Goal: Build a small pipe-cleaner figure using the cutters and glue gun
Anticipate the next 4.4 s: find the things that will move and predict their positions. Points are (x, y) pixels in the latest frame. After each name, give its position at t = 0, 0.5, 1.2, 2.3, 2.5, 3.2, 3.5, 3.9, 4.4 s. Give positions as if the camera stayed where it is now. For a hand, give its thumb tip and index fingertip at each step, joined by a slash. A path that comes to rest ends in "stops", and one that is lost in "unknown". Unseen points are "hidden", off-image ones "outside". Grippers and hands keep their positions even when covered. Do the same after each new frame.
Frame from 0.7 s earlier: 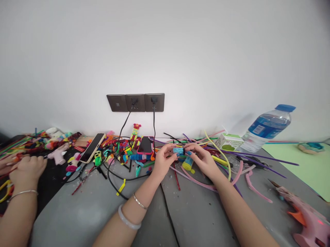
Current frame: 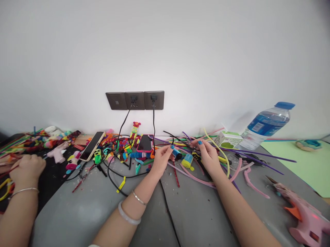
light blue and black pipe-cleaner piece: (177, 154) (180, 153) (189, 171) (188, 179) (189, 180) (190, 181) (188, 182) (184, 181) (183, 180)
black pipe cleaner: (173, 136) (173, 136) (173, 136) (173, 136) (173, 136) (173, 136) (173, 136) (172, 135) (190, 111)
left hand: (174, 146)/(177, 151) (180, 152)/(176, 149) (190, 167)/(192, 166) (192, 182)/(194, 171) (193, 183)/(194, 173) (193, 184)/(193, 179) stops
right hand: (198, 141)/(191, 144) (197, 141)/(191, 144) (200, 140)/(193, 143) (202, 139)/(195, 143) (202, 139)/(195, 143) (202, 139)/(196, 141) (194, 145)/(187, 142) (177, 137)/(172, 139) (197, 109)/(194, 107)

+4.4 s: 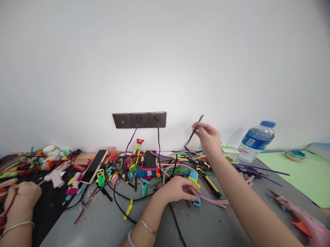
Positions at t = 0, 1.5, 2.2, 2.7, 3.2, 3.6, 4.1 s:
black pipe cleaner: (194, 132) (197, 170) (191, 154) (185, 156) (188, 149) (188, 150) (191, 153)
left hand: (203, 204)/(203, 197) (178, 165)/(177, 166) (185, 168)/(180, 171) (167, 157)/(163, 157) (183, 166)/(179, 168) (189, 171)/(184, 174) (193, 177)/(187, 178)
right hand: (198, 128)/(195, 125) (200, 171)/(201, 183) (188, 151)/(187, 158) (192, 163)/(189, 165) (192, 156)/(191, 156) (191, 156)/(190, 156) (197, 157)/(192, 158)

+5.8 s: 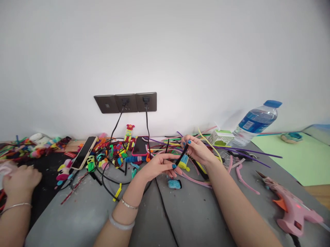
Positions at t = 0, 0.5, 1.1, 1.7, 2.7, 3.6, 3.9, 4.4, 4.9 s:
black pipe cleaner: (183, 153) (171, 144) (172, 145) (171, 144) (175, 145) (177, 148) (178, 148) (177, 149) (170, 142)
yellow and black cutters: (200, 167) (200, 167) (198, 150) (202, 152) (192, 151) (194, 151) (195, 150) (195, 149) (214, 139)
left hand: (177, 165)/(180, 158) (173, 156)/(169, 154) (173, 157)/(170, 155) (172, 157)/(171, 155) (170, 159)/(174, 157) (167, 155)/(173, 152) (168, 156)/(172, 153) (167, 155)/(171, 154) (165, 154)/(166, 153)
right hand: (186, 141)/(187, 143) (193, 145)/(194, 145) (199, 157)/(197, 147) (207, 152)/(198, 159) (199, 155)/(187, 158) (201, 163)/(186, 160) (200, 161)/(188, 159) (199, 157)/(195, 157) (215, 140)/(200, 141)

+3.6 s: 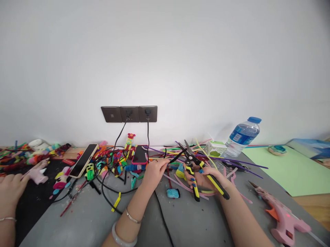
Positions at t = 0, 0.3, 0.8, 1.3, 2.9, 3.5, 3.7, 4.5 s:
black pipe cleaner: (176, 157) (177, 157) (176, 158) (169, 151) (193, 149) (181, 158) (181, 158) (183, 155)
short black pipe cleaner piece: hidden hidden hidden hidden (168, 149) (171, 155) stops
yellow and black cutters: (191, 160) (192, 159) (193, 158) (209, 150) (199, 179) stops
left hand: (166, 164)/(172, 162) (167, 165)/(172, 163) (166, 164)/(170, 163) (165, 163)/(166, 162) (165, 160)/(165, 157) (172, 165)/(173, 169) (174, 169)/(175, 171) (176, 171)/(175, 172)
right hand: (199, 172)/(185, 169) (198, 170)/(187, 169) (196, 166)/(193, 167) (210, 151)/(197, 151) (192, 144)/(190, 153) (181, 154)/(179, 160) (180, 155)/(177, 160) (183, 154)/(181, 158)

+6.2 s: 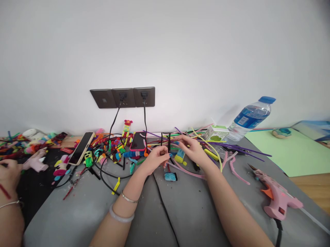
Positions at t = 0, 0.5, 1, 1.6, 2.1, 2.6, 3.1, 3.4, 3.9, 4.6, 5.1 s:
black pipe cleaner: (169, 145) (158, 145) (156, 145) (155, 146) (161, 149) (162, 149) (162, 149) (162, 150) (162, 151) (153, 152) (175, 159)
yellow and black cutters: (196, 165) (192, 148) (201, 141) (194, 163) (193, 175) (192, 176) (191, 177) (191, 177) (194, 182) (205, 182) (194, 184)
left hand: (173, 154)/(167, 156) (170, 149)/(165, 151) (167, 146)/(170, 153) (166, 145)/(174, 149) (173, 150)/(178, 158) (174, 150)/(178, 159) (175, 151)/(178, 159) (175, 152)/(180, 160) (179, 155)/(183, 163) (170, 146)/(176, 155) (178, 161)/(181, 157)
right hand: (178, 142)/(175, 142) (189, 153)/(197, 143) (212, 141)/(200, 142) (192, 176)/(185, 151) (190, 185)/(186, 163) (188, 188)/(184, 163) (188, 188)/(184, 161) (186, 188)/(185, 161) (189, 192)/(188, 167) (200, 190)/(198, 164) (193, 193)/(197, 165)

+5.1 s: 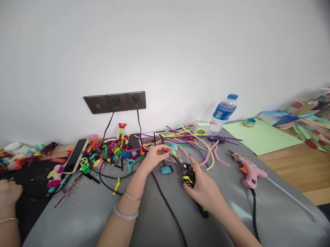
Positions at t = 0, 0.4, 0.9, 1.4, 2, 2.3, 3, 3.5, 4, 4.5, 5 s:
black pipe cleaner: (169, 153) (169, 158) (169, 158) (168, 156) hidden hidden hidden hidden (149, 157) stops
yellow and black cutters: (187, 173) (186, 175) (185, 174) (186, 175) (190, 182) stops
left hand: (172, 154)/(174, 151) (171, 160)/(172, 156) (169, 157)/(171, 158) (168, 156)/(170, 157) (170, 162)/(170, 165) (171, 164)/(172, 166) (169, 166)/(168, 168) (171, 157)/(172, 163) (177, 157)/(172, 166) (178, 156)/(171, 165) (183, 159)/(170, 163)
right hand: (188, 181)/(188, 156) (186, 182)/(190, 157) (185, 182)/(189, 157) (186, 181)/(190, 158) (191, 191)/(192, 165) stops

